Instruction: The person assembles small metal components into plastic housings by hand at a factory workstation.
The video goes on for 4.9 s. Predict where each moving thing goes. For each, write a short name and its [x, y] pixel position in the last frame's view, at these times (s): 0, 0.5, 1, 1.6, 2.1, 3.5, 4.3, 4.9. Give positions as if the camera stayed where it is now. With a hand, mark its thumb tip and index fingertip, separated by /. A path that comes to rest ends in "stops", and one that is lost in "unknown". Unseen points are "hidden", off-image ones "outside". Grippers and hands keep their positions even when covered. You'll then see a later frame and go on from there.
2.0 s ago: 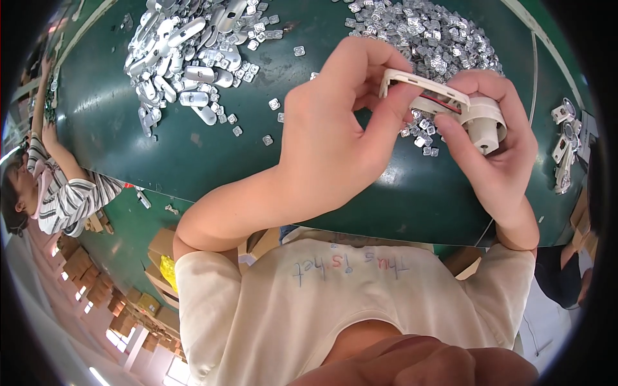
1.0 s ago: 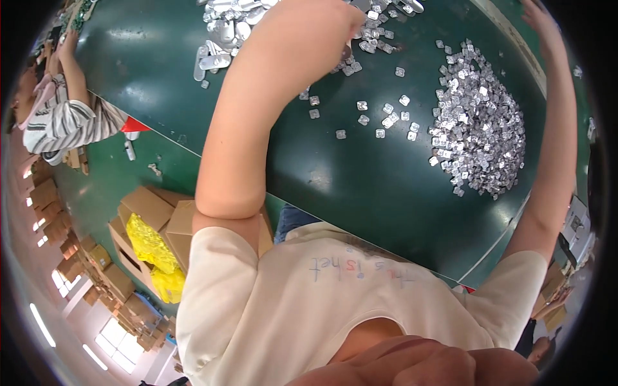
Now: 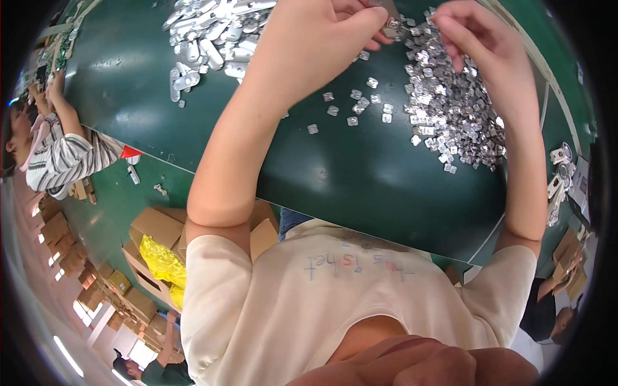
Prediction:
white plastic housing with wires: hidden hidden hidden hidden hidden hidden [495, 126] [482, 120]
oblong silver cover plate: [388, 19] [426, 46] [434, 42] [453, 61] [472, 90] [435, 75] [454, 97] hidden
small square silver button: hidden hidden [441, 44] [459, 62] [477, 91] hidden hidden hidden
left hand: [384, 11]/[379, 10] [414, 31]/[404, 29] [418, 45]/[416, 10] [444, 73]/[442, 42] [455, 101]/[462, 67] [428, 87]/[426, 59] [456, 121]/[466, 86] [462, 129]/[471, 92]
right hand: [433, 28]/[433, 30] [463, 70]/[447, 46] [496, 87]/[477, 56] [508, 91]/[495, 64] [485, 101]/[489, 74] unknown

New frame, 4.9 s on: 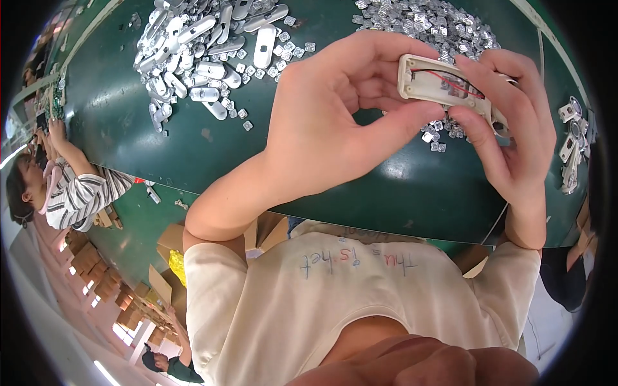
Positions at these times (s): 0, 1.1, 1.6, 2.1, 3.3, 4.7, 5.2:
oblong silver cover plate: [265, 46] hidden [283, 8] [365, 13] [399, 52] [374, 47] [374, 48]
left hand: [426, 104]/[428, 57] [277, 46]/[254, 42] [300, 27]/[296, 5] [351, 20]/[349, 4] [394, 74]/[391, 27] [356, 64]/[354, 32] [362, 66]/[363, 35]

